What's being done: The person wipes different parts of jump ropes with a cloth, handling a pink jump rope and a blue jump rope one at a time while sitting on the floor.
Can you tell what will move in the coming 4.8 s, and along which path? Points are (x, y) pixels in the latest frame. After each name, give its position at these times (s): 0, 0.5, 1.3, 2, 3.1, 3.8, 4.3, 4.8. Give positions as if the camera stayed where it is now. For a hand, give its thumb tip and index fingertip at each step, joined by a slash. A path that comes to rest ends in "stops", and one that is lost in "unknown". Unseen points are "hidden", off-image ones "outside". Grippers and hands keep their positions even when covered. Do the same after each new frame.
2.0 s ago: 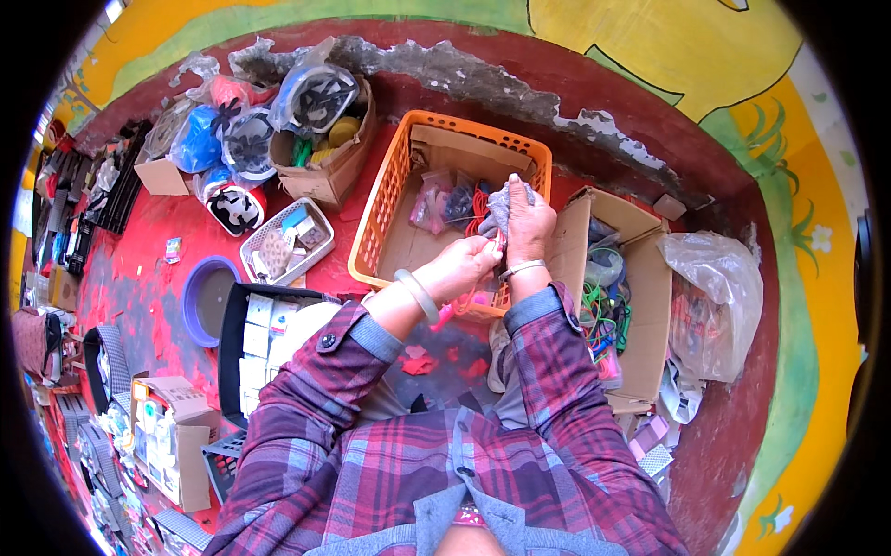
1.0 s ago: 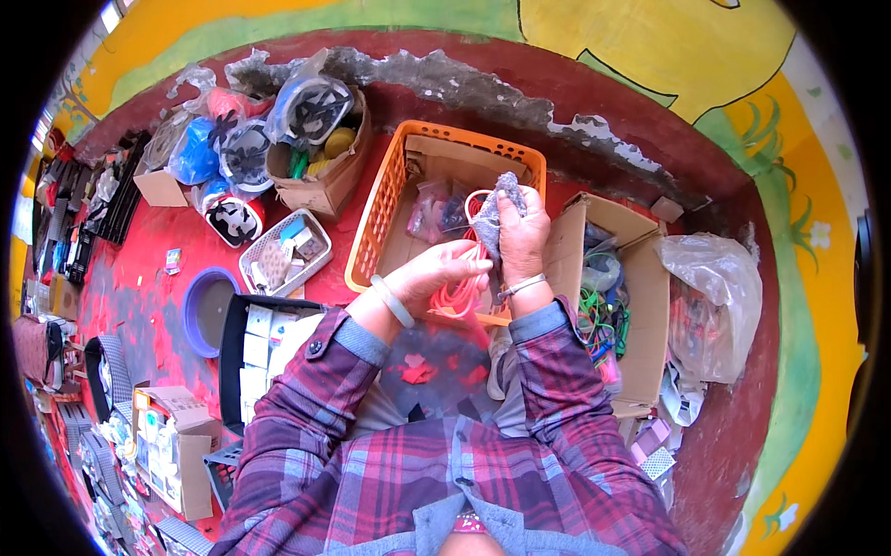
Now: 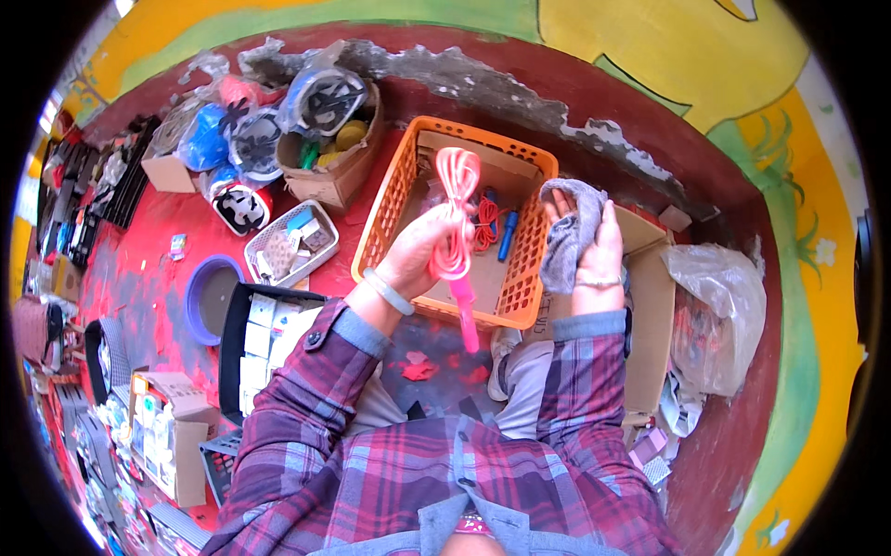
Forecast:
pink jump rope: (457, 222) (464, 191) (478, 225) (429, 210) (427, 206) (442, 210) (422, 206) (414, 215)
grey cloth: (569, 229) (478, 211) (498, 265) (548, 240) (457, 264) (471, 268) (451, 276) (457, 264)
left hand: (457, 213)/(472, 210) (451, 209)/(485, 206) (476, 200)/(497, 197) (419, 177)/(437, 184) (431, 184)/(456, 193) (472, 209)/(477, 205) (422, 177)/(438, 199) (395, 179)/(413, 197)
right hand: (612, 199)/(577, 185) (457, 217)/(477, 187) (506, 205)/(487, 226) (564, 195)/(555, 187) (484, 233)/(489, 202) (459, 233)/(458, 220) (442, 253)/(441, 233) (444, 258)/(459, 242)

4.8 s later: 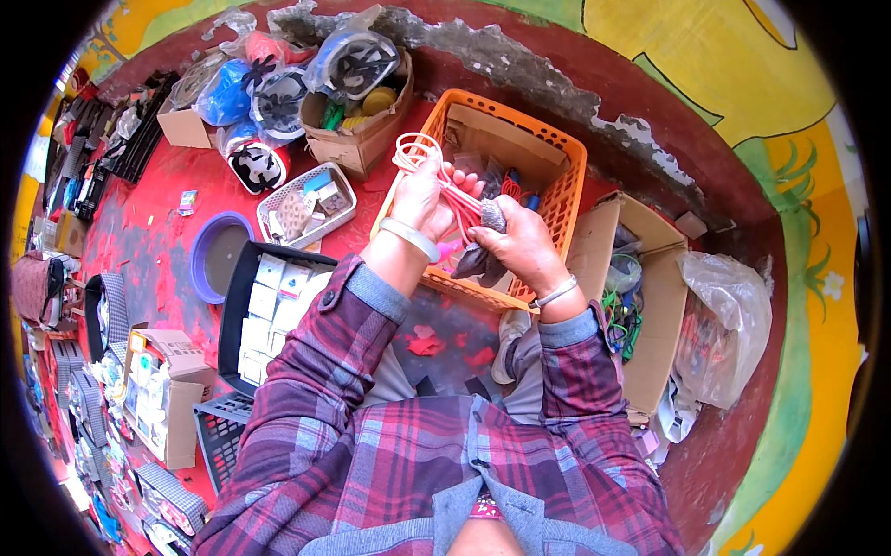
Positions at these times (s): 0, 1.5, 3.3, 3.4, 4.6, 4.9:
pink jump rope: (445, 185) (454, 169) (464, 180) (465, 177) (455, 174) (452, 159)
grey cloth: (484, 239) (555, 189) (519, 211) (525, 206) (521, 209) (577, 200)
left hand: (429, 146)/(446, 167) (463, 166)/(469, 166) (496, 185)/(498, 183) (497, 179)/(508, 178) (469, 165)/(477, 159) (465, 165)/(469, 155)
right hand: (473, 232)/(488, 218) (583, 179)/(566, 165) (528, 188)/(524, 174) (532, 184)/(530, 174) (528, 206)/(524, 164) (610, 183)/(598, 159)

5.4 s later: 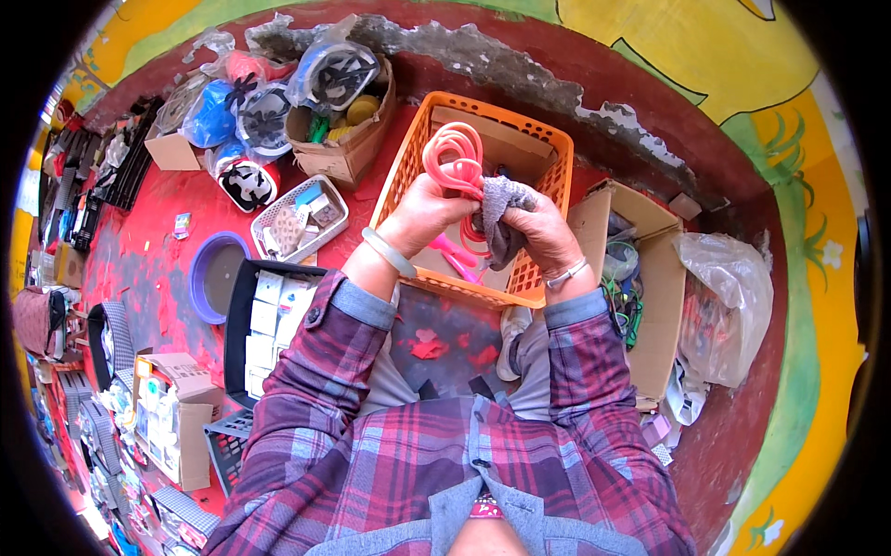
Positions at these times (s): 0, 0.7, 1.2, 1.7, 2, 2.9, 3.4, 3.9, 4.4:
pink jump rope: (459, 183) (458, 184) (461, 189) (440, 174) (434, 168) (445, 178) (447, 170) (431, 169) (456, 168)
grey cloth: (503, 214) (511, 218) (497, 227) (504, 224) (491, 223) (472, 239) (475, 233) (504, 198) (496, 200)
left hand: (482, 207)/(484, 184) (483, 200)/(486, 192) (482, 217)/(488, 205) (453, 171)/(450, 163) (440, 152)/(451, 157) (456, 161)/(470, 171) (466, 170)/(478, 183) (439, 155)/(461, 156) (476, 165)/(502, 168)
right hand: (504, 206)/(493, 189) (508, 210)/(497, 188) (494, 220)/(488, 196) (504, 219)/(492, 195) (489, 213)/(481, 191) (472, 229)/(461, 218) (473, 218)/(466, 194) (508, 188)/(499, 161) (479, 193)/(477, 190)

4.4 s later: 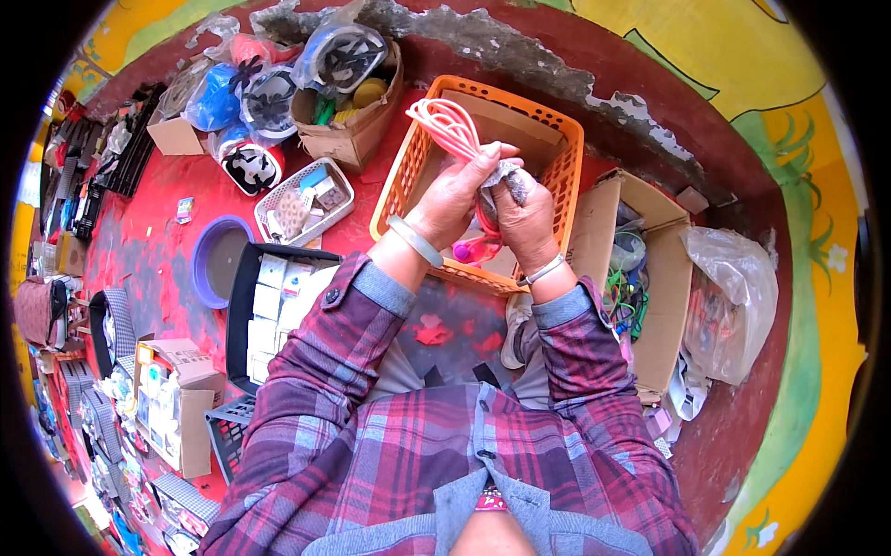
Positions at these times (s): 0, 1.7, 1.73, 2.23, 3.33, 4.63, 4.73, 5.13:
pink jump rope: (466, 150) (396, 143) (400, 138) (464, 173) (470, 164) (492, 186) (500, 187) (498, 174)
grey cloth: (507, 183) (510, 217) (523, 210) (522, 204) (566, 173) (529, 207) (533, 211) (522, 200)
left hand: (487, 147)/(513, 151) (424, 144)/(448, 119) (431, 149)/(454, 120) (491, 171)/(502, 160) (504, 178)/(505, 152) (517, 197)/(522, 173) (524, 206)/(529, 177) (506, 206)/(506, 147)
right hand: (490, 176)/(487, 173) (506, 198)/(493, 169) (515, 194)/(501, 168) (522, 179)/(506, 180) (597, 151)/(573, 138) (545, 162)/(527, 152) (551, 164)/(532, 156) (517, 166)/(512, 159)

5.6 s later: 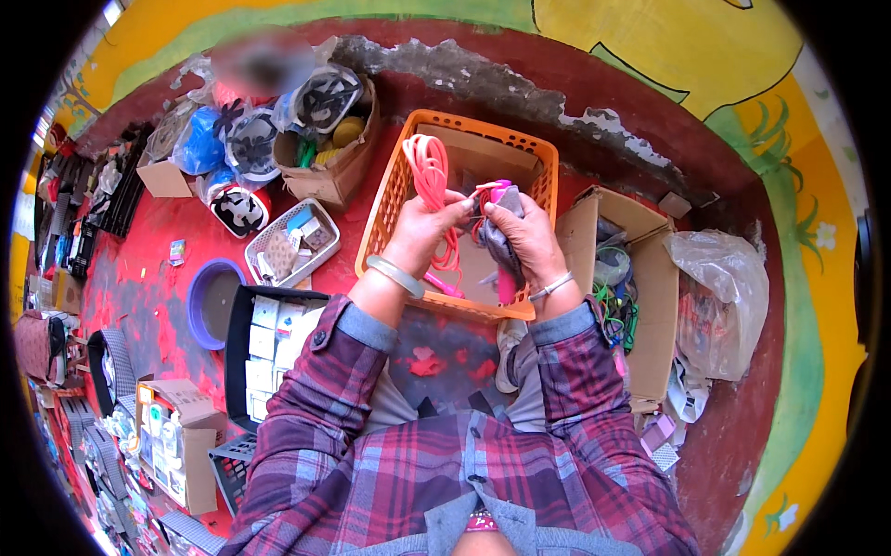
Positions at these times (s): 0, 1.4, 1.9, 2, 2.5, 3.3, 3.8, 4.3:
pink jump rope: (439, 202) (439, 199) (397, 187) (392, 187) (444, 196) (389, 179) (372, 181) (347, 193)
grey cloth: (501, 231) (480, 260) (461, 233) (460, 233) (480, 306) (475, 274) (446, 281) (490, 234)
left hand: (469, 206)/(470, 198) (460, 192)/(458, 188) (407, 168)/(409, 166) (398, 166)/(399, 165) (463, 199)/(475, 188) (387, 159)/(395, 155) (342, 148)/(375, 144) (320, 151)/(354, 149)
right hand: (489, 206)/(487, 196) (453, 244)/(457, 245) (462, 242)/(477, 232) (461, 243)/(477, 232) (466, 256)/(458, 254) (453, 262)/(459, 262) (427, 265)/(422, 238) (496, 191)/(494, 189)

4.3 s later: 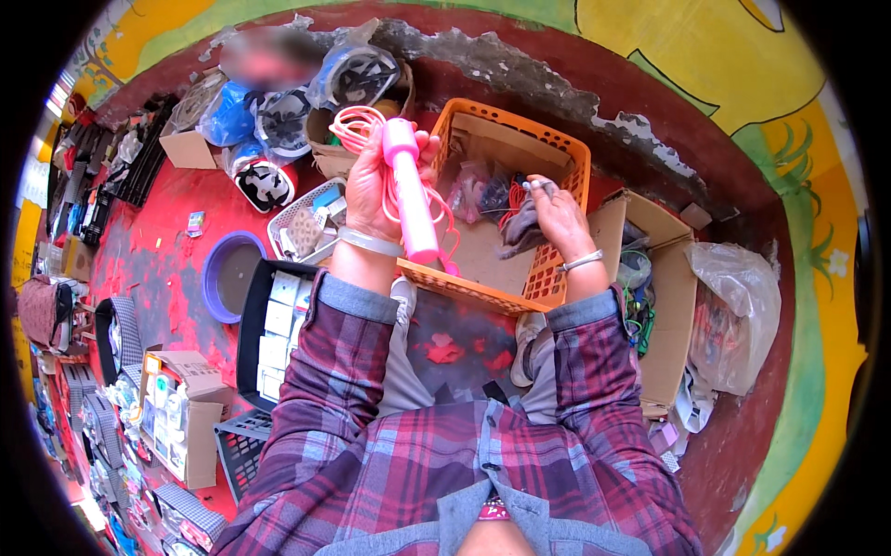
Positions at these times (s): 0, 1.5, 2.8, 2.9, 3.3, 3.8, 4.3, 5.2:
pink jump rope: (394, 170) (449, 186) (291, 148) (266, 137) (130, 121) (173, 158) (502, 209) (486, 208)
grey cloth: (525, 225) (497, 245) (514, 259) (517, 261) (521, 261) (538, 213) (605, 243) (552, 189)
left hand: (368, 125)/(405, 127) (444, 143)/(477, 162) (288, 107)/(315, 108) (264, 98)/(287, 100) (132, 89)/(152, 79) (160, 110)/(195, 97) (511, 223)/(512, 206) (520, 212)/(515, 194)
right hand: (534, 183)/(531, 182) (480, 243)/(471, 234) (507, 247)/(502, 249) (513, 245)/(507, 248) (517, 246)/(508, 247) (557, 197)/(548, 185) (632, 203)/(613, 209) (579, 175)/(554, 164)

